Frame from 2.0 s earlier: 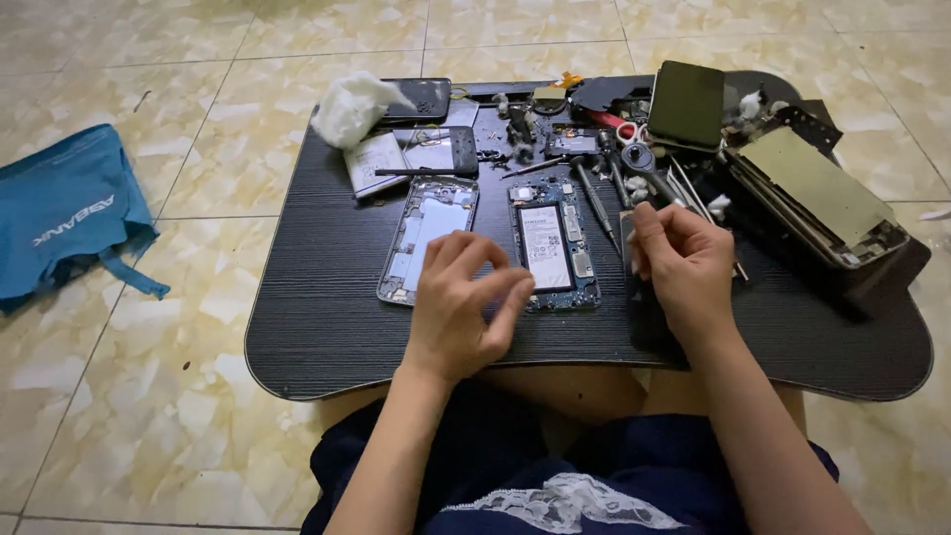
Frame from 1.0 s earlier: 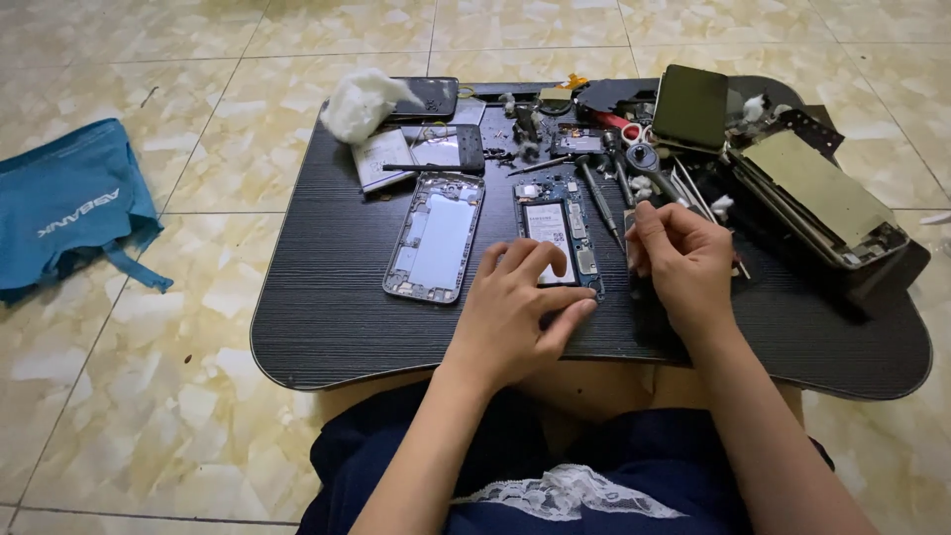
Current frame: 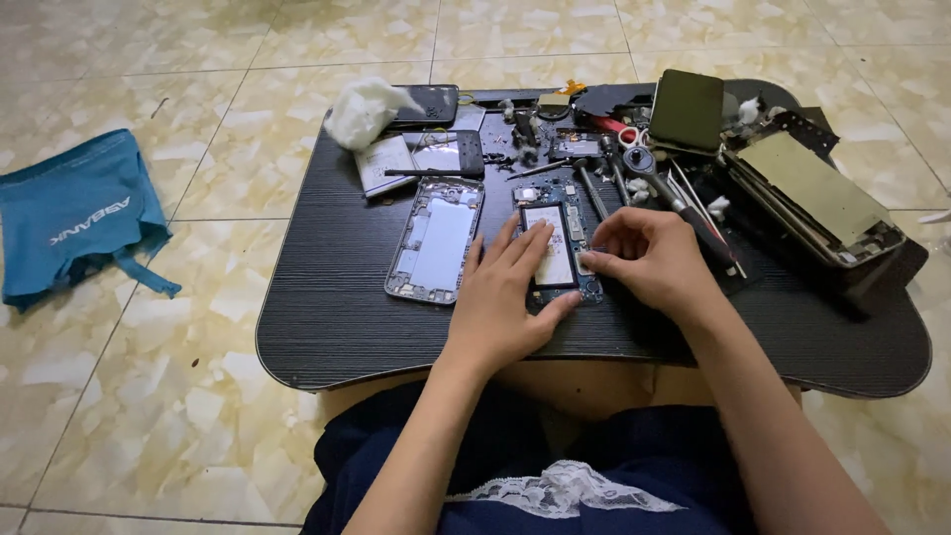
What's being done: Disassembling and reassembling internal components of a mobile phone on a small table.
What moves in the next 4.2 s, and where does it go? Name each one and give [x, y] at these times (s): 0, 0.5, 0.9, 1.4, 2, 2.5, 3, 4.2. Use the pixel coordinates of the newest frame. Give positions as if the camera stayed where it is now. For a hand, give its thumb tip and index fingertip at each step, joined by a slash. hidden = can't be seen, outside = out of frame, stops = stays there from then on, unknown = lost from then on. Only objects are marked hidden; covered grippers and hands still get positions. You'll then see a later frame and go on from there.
silver phone back housing: [435, 241] [435, 241] [435, 241] [442, 234] [446, 233] [460, 212] [511, 217] [547, 243]
small white cotton wad: [718, 207] [718, 207] [718, 207] [718, 207] [718, 207] [718, 207] hidden [552, 197]
left hand: [577, 301]/[551, 228] [577, 302]/[550, 234] [579, 298]/[550, 236] [462, 241]/[415, 224] [466, 248]/[398, 219] [433, 196]/[435, 206] [477, 162]/[530, 164] [498, 157]/[551, 183]
right hand: [590, 265]/[596, 248] [587, 266]/[587, 234] [592, 267]/[580, 228] [584, 270]/[583, 225] [585, 265]/[583, 231] [722, 217]/[723, 212] [712, 214]/[715, 210] [555, 202]/[555, 201]

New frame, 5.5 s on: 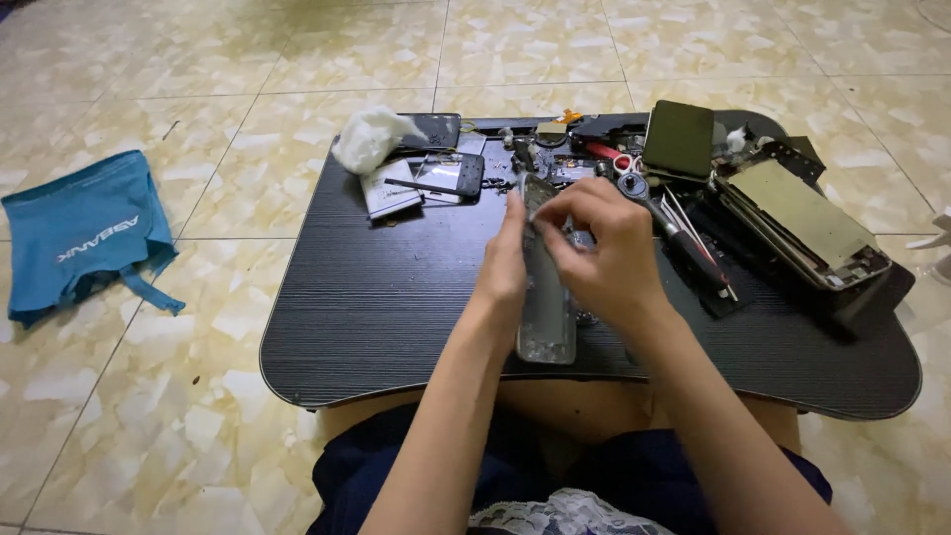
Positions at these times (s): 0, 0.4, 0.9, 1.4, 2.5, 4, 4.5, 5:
silver phone back housing: [545, 270] [542, 273] [520, 253] [521, 258] [530, 263] [546, 273] [523, 254] [531, 255]
small white cotton wad: [532, 223] [531, 230] [511, 273] [512, 252] [545, 222] [525, 237] [503, 304] [513, 284]
left hand: [511, 195]/[553, 222] [516, 190]/[551, 219] [474, 177]/[534, 197] [469, 190]/[521, 207] [489, 181]/[526, 207] [504, 190]/[539, 221] [462, 178]/[542, 204] [472, 186]/[537, 213]
right hand: [540, 223]/[535, 222] [537, 228]/[535, 229] [519, 269]/[514, 269] [518, 253]/[519, 256] [550, 221]/[550, 224] [532, 238]/[532, 238] [510, 303]/[508, 309] [515, 286]/[514, 287]

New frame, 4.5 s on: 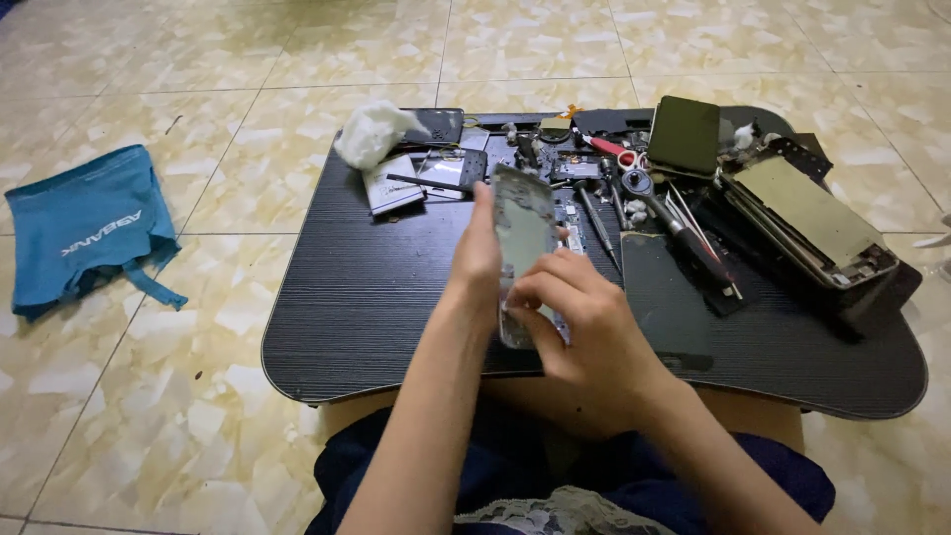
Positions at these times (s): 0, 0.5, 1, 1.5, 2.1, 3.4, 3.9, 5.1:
silver phone back housing: [526, 254] [534, 255] [511, 252] [512, 252] [522, 260] [549, 293] [536, 280] [509, 238]
small white cotton wad: [505, 305] [515, 285] [521, 303] [537, 312] [540, 266] [546, 201] [568, 227] [546, 279]
left hand: [464, 176]/[545, 203] [474, 184]/[540, 212] [446, 167]/[530, 195] [446, 171]/[521, 194] [473, 162]/[511, 194] [545, 183]/[566, 227] [498, 188]/[556, 224] [438, 165]/[524, 175]
right hand: [512, 303]/[511, 309] [517, 286]/[516, 288] [529, 300]/[536, 304] [546, 310]/[550, 317] [547, 269]/[549, 270] [550, 202]/[552, 208] [572, 233]/[572, 232] [550, 283]/[550, 284]

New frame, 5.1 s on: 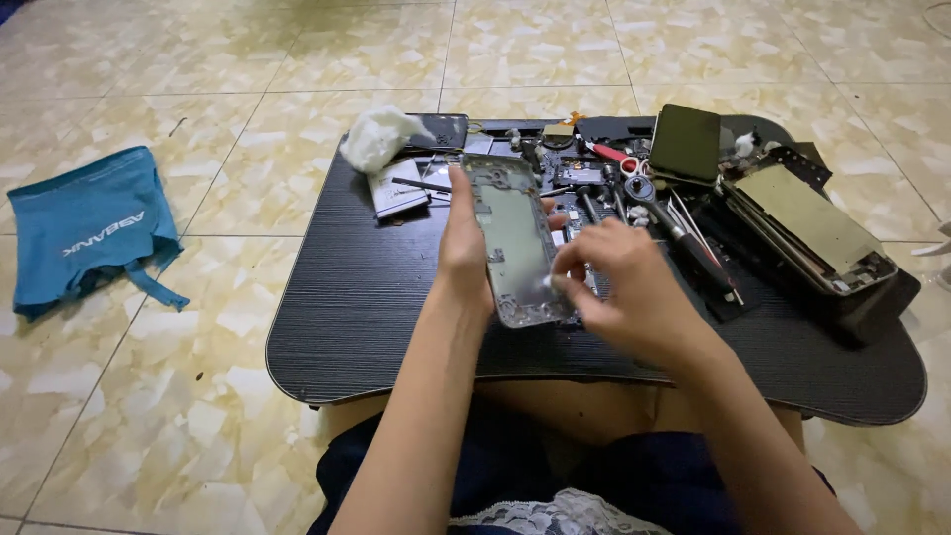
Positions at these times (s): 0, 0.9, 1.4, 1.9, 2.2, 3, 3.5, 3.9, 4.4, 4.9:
silver phone back housing: [514, 241] [506, 239] [524, 252] [561, 276] [559, 259] [522, 281] [497, 260] [523, 272] [528, 289] [501, 266]
small white cotton wad: [551, 281] [546, 305] [539, 273] [550, 208] [590, 218] [518, 231] [492, 308] [544, 211] [545, 201] [507, 291]
left hand: [445, 167]/[530, 179] [438, 167]/[517, 178] [451, 178]/[543, 188] [506, 188]/[569, 215] [485, 191]/[527, 203] [523, 194]/[570, 200] [461, 176]/[523, 168] [530, 239]/[518, 173] [543, 208]/[573, 196] [481, 186]/[527, 167]
right hand: [555, 286]/[556, 286] [559, 310]/[558, 308] [549, 277]/[547, 276] [559, 204]/[559, 203] [595, 224]/[594, 224] [524, 232]/[527, 237] [501, 309]/[505, 314] [548, 209]/[550, 215] [553, 204]/[557, 208] [517, 291]/[518, 297]

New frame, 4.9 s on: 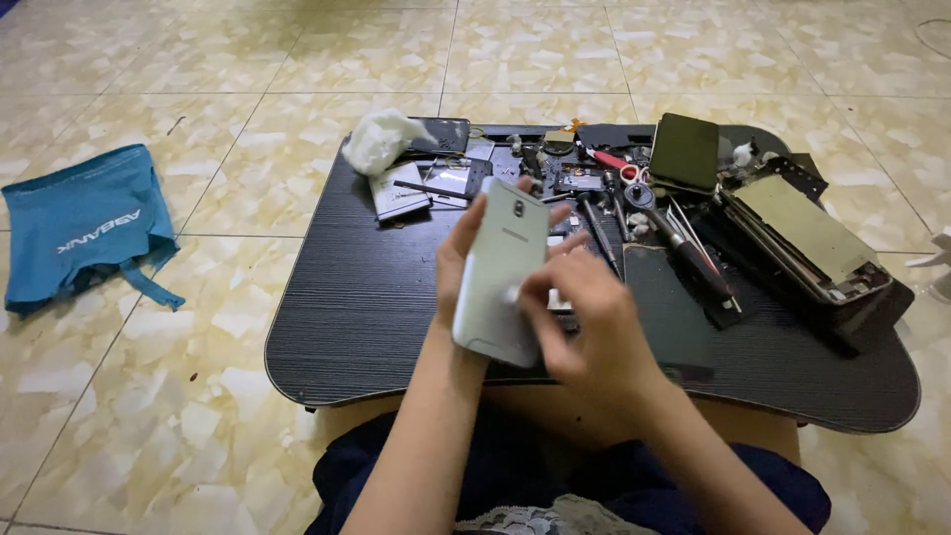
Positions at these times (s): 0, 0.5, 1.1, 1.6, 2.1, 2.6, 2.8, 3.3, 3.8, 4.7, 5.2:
silver phone back housing: [502, 270] [510, 278] [507, 279] [488, 267] [514, 275] [505, 274] [512, 265] [501, 273] [520, 263] [706, 246] [710, 254]
small white cotton wad: [511, 296] [541, 238] [562, 231] [508, 336] [505, 276] [529, 289] [487, 309] [613, 244] [678, 277] stops
left hand: [484, 190]/[529, 172] [496, 212]/[531, 186] [483, 208]/[535, 179] [460, 203]/[504, 174] [494, 209]/[526, 184] [478, 197]/[516, 172] [488, 204]/[522, 171] [461, 200]/[500, 172] [481, 200]/[490, 181] [593, 258]/[530, 232] [586, 279]/[515, 237]
right hand: [519, 295]/[520, 302] [553, 241]/[550, 247] [565, 233]/[568, 242] [525, 349]/[521, 345] [520, 285]/[523, 279] [534, 293]/[536, 297] [497, 324]/[496, 319] [621, 250]/[621, 248] [504, 332]/[554, 264] [752, 295]/[684, 229] [748, 307]/[659, 237]

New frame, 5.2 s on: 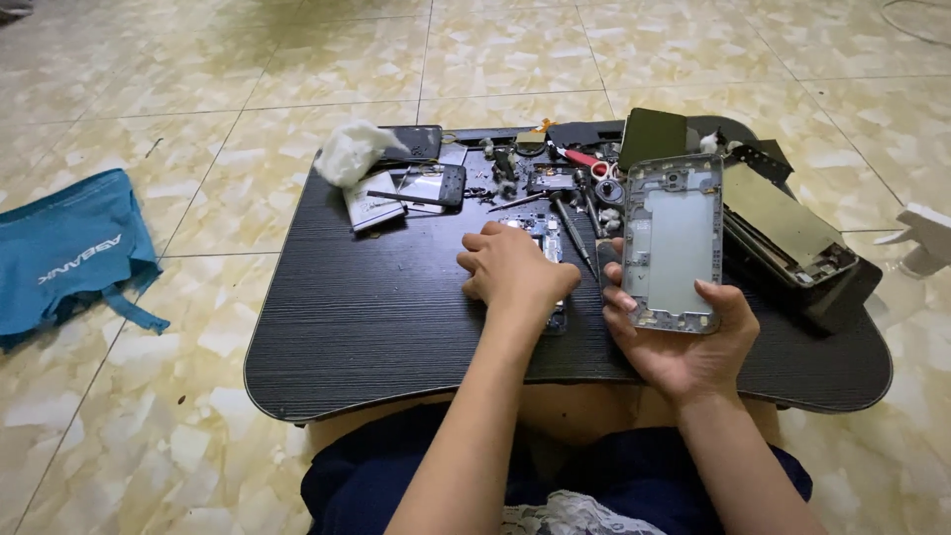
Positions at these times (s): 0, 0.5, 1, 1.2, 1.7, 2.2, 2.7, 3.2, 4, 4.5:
silver phone back housing: [672, 244] [666, 243] [578, 208] [532, 194] [598, 201] [603, 213] [539, 208] [547, 210] [501, 243] [520, 231]
phone body with circuit board and battery: [530, 272] [522, 261] [512, 253] [495, 282] [482, 241] [446, 226] [447, 248] [449, 263] [470, 226] [484, 203]
left hand: [560, 275]/[488, 237] [561, 264]/[484, 238] [538, 223]/[515, 227] [520, 209]/[510, 234] [466, 229]/[466, 231] [419, 227]/[441, 227] [402, 209]/[507, 218] [399, 227]/[492, 206] [446, 224]/[507, 218] [503, 214]/[503, 198]
right hand: [708, 294]/[625, 230] [696, 291]/[620, 229] [568, 250]/[541, 221] [535, 254]/[505, 236] [598, 261]/[566, 205] [603, 241]/[576, 235] [516, 261]/[530, 227] [523, 265]/[545, 223] [470, 300]/[543, 235] [518, 290]/[514, 242]

